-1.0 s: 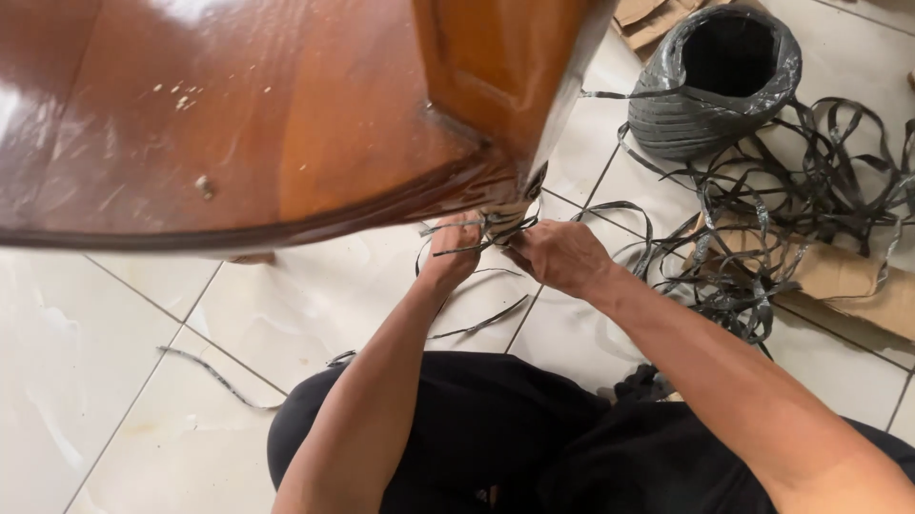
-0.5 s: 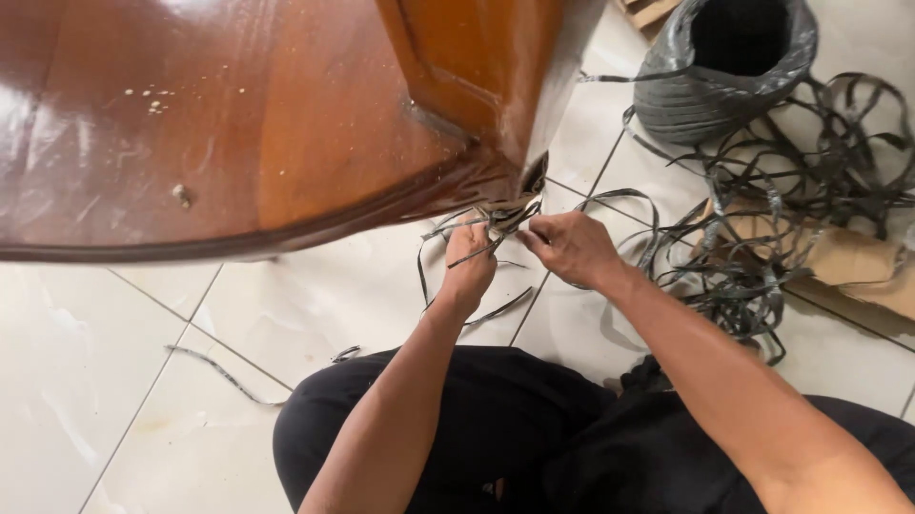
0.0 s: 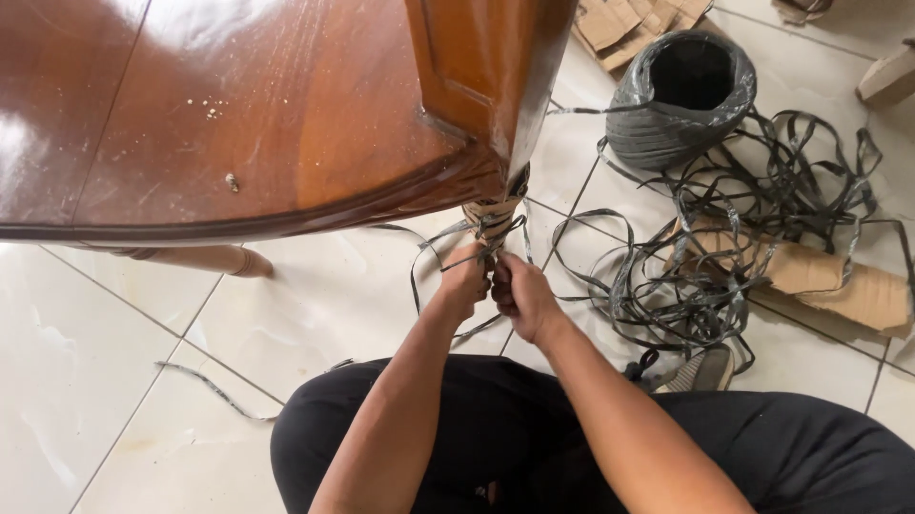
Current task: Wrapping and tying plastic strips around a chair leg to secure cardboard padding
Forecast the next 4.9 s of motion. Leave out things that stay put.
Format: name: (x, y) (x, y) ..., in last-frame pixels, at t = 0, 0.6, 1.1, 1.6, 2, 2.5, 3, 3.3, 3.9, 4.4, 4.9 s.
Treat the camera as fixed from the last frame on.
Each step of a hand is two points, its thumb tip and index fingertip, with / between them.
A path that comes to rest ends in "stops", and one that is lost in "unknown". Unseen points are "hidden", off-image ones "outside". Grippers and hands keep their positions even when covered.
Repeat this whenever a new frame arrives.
left hand: (487, 242)/(494, 264) (480, 242)/(473, 255) (483, 256)/(487, 260) (502, 262)/(505, 271) (507, 269)/(508, 276) (494, 266)/(495, 263) (497, 261)/(495, 258) (498, 251)/(494, 255) (495, 246)/(488, 259) (499, 243)/(492, 258) (486, 247)/(491, 255)
right hand: (496, 253)/(509, 278) (512, 238)/(525, 260) (528, 238)/(525, 258) (522, 254)/(518, 249) (497, 251)/(501, 258) (503, 256)/(508, 255) (500, 259)/(494, 250) (501, 255)/(499, 254) (496, 249)/(503, 252) (499, 248)/(499, 250) (495, 252)/(494, 251)

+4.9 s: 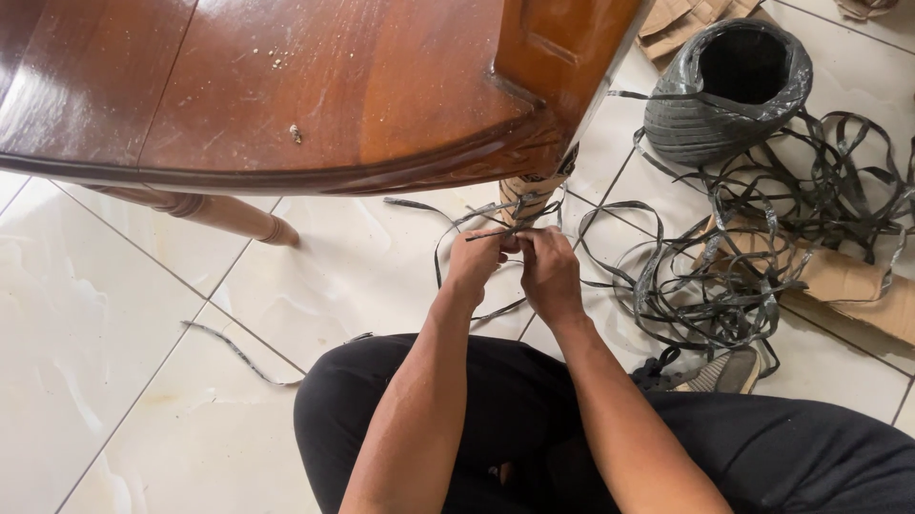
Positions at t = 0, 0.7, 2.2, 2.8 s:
left hand: (512, 232)/(516, 241) (521, 238)/(521, 243) (512, 237)/(512, 247) (499, 228)/(491, 229)

